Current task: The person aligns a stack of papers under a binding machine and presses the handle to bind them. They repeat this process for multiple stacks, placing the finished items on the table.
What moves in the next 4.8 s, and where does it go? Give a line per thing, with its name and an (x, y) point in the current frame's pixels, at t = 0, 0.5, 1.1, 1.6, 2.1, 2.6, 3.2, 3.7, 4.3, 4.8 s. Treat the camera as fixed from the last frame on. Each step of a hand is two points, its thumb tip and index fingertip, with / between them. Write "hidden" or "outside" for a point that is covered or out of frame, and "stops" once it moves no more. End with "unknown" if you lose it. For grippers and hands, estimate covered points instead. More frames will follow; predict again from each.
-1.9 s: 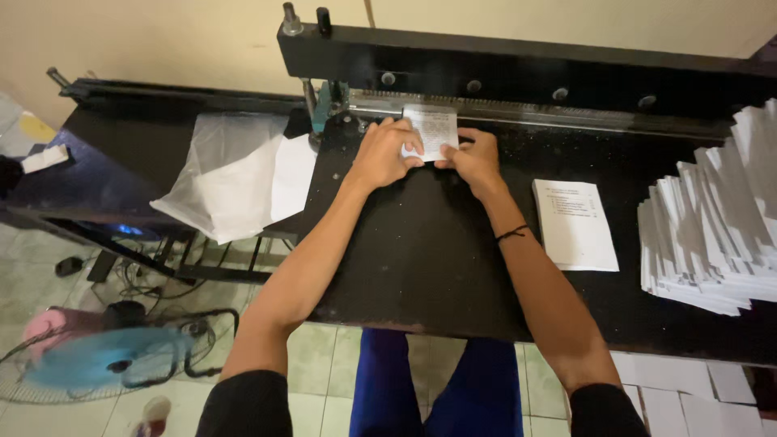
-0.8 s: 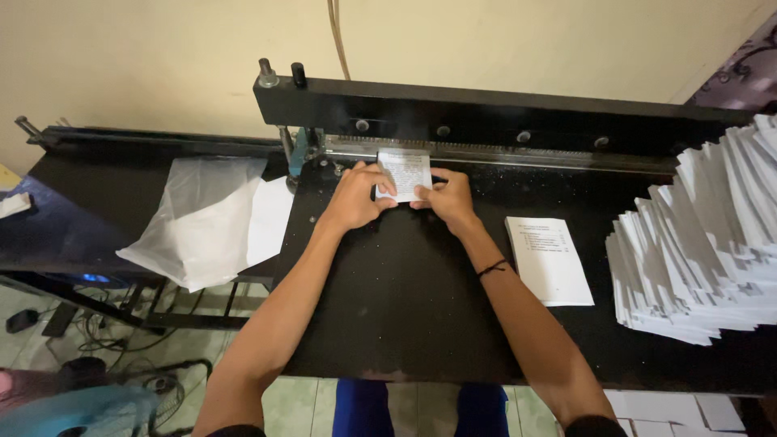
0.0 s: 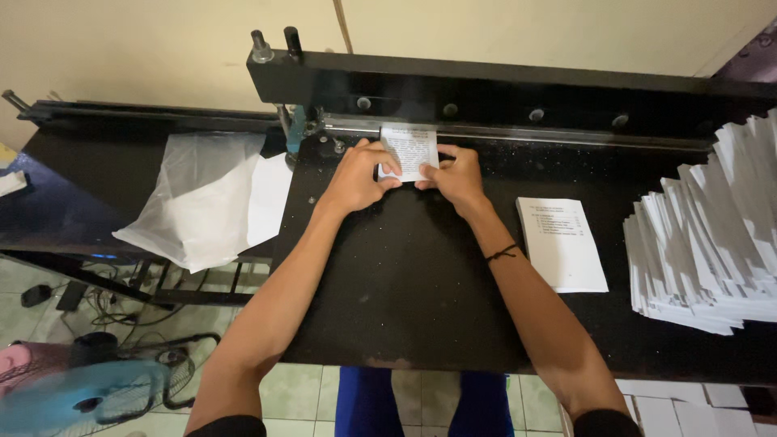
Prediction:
bundle of printed pages: (562, 244) (562, 244) (562, 244) (562, 244) (562, 244) (562, 244) (559, 237) (445, 171) (428, 167) (421, 153)
left hand: (398, 187)/(398, 177) (398, 187)/(398, 175) (402, 150)/(395, 121) (386, 140)/(387, 115) (393, 147)/(393, 129) (392, 150)/(392, 133) (390, 153)/(391, 132) (431, 186)/(424, 150) (420, 184)/(423, 169) (420, 189)/(407, 152)
right hand: (423, 168)/(438, 147) (422, 163)/(444, 146) (410, 176)/(409, 151) (425, 163)/(423, 128) outside (601, 245)/(605, 242) (575, 246)/(604, 249) (468, 188)/(480, 187) (436, 181)/(443, 171) (445, 186)/(456, 165)

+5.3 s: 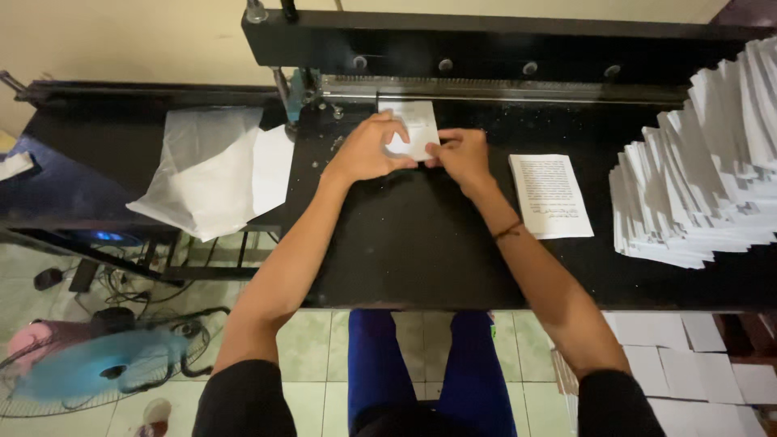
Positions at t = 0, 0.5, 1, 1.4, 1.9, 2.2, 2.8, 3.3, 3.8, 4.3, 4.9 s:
bundle of printed pages: (409, 130) (403, 114) (402, 113) (403, 113) (401, 114) (402, 114) (402, 113) (403, 113) (404, 116) (397, 105) (385, 107)
left hand: (416, 169)/(403, 146) (395, 147)/(393, 139) (385, 147)/(384, 138) (381, 146)/(379, 139) (392, 148)/(388, 141) (394, 146)/(389, 140) (393, 146)/(387, 140) (393, 145)/(388, 138) (396, 116)/(363, 76) (392, 100)/(389, 86) (391, 113)/(374, 71)
right hand: (429, 148)/(436, 134) (416, 127)/(428, 117) (415, 134)/(429, 117) (414, 133)/(425, 116) (416, 132)/(426, 115) (416, 132)/(426, 115) (415, 132)/(425, 114) (417, 129)/(428, 113) (411, 144)/(410, 125) (397, 110)/(414, 95) (410, 112)/(383, 95)

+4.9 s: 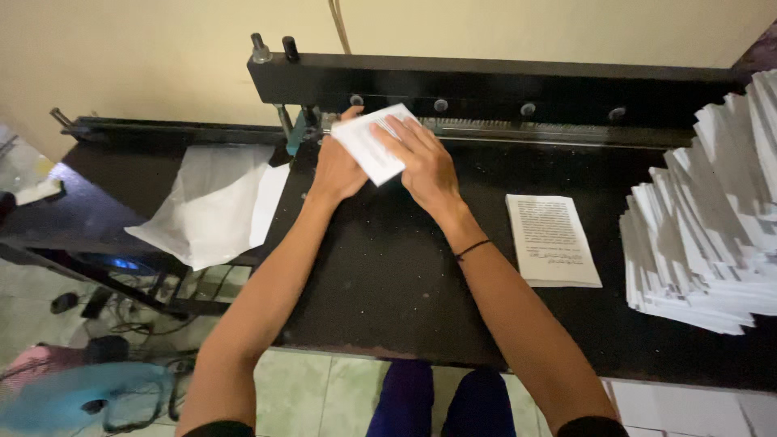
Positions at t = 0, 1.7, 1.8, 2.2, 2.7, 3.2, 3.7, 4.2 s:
bundle of printed pages: (552, 240) (552, 240) (552, 240) (543, 237) (540, 231) (416, 161) (401, 153) (410, 149)
left hand: (382, 150)/(366, 108) (369, 165)/(373, 160) (369, 165)/(372, 161) (365, 167)/(375, 161) (369, 167)/(377, 160) (377, 153)/(390, 128) (394, 161)/(374, 140) (397, 170)/(395, 135)

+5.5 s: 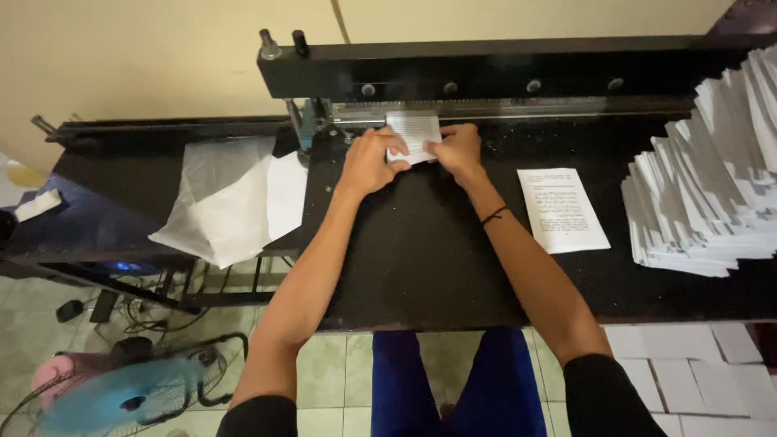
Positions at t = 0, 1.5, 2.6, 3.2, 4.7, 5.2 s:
bundle of printed pages: (414, 135) (415, 134) (416, 132) (414, 135) (437, 112) outside
left hand: (408, 168)/(407, 155) (400, 166)/(396, 158) (400, 165)/(396, 156) (405, 152)/(394, 143) (388, 126)/(389, 105) (419, 140)/(416, 127)
right hand: (427, 145)/(438, 130) (430, 146)/(440, 126) (429, 144)/(441, 125) (431, 151)/(440, 131) (445, 130)/(452, 97) outside

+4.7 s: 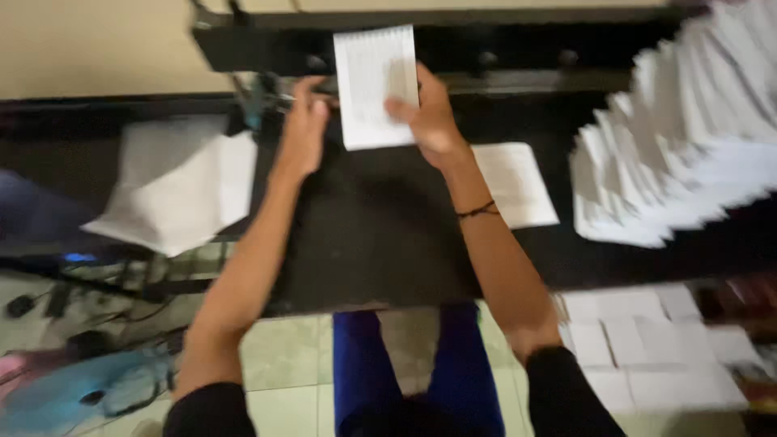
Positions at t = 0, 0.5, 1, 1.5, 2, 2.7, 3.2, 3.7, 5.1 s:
bundle of printed pages: (378, 87) outside hidden hidden hidden hidden hidden hidden hidden
bundle of printed pages: (515, 185) (515, 185) (515, 185) (503, 176) (505, 175) (398, 126) (376, 118) (375, 118) (362, 109)
left hand: (324, 103)/(327, 81) (358, 118)/(358, 104) (355, 116)/(354, 101) (354, 116)/(353, 102) (356, 118)/(355, 105) (393, 133)/(376, 101) (370, 131)/(354, 93) (367, 134)/(354, 94) (357, 143)/(354, 130)
right hand: (385, 106)/(392, 71) outside unknown

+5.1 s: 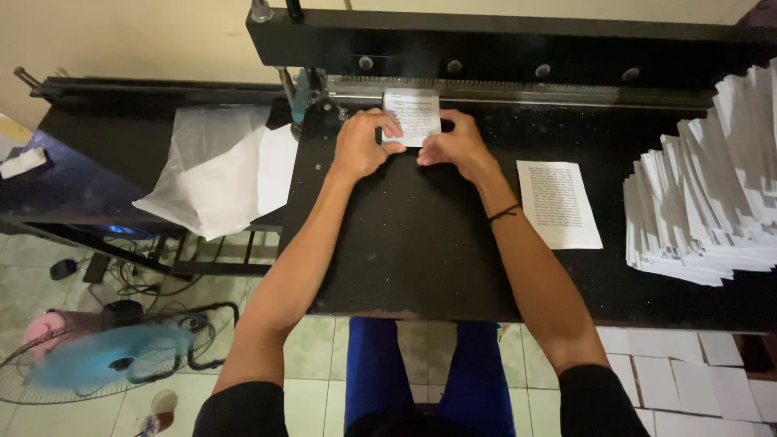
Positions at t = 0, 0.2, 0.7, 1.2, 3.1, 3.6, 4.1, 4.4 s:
left hand: (402, 152)/(401, 138) (401, 151)/(399, 138) (400, 152)/(398, 139) (402, 152)/(400, 135) (436, 156)/(442, 140) (436, 155)/(439, 143) (424, 154)/(431, 140) (429, 154)/(430, 141)
right hand: (423, 143)/(435, 114) (422, 144)/(435, 113) (422, 144)/(436, 111) (426, 126)/(441, 113) outside outside (564, 218)/(597, 216) (565, 218)/(599, 217)

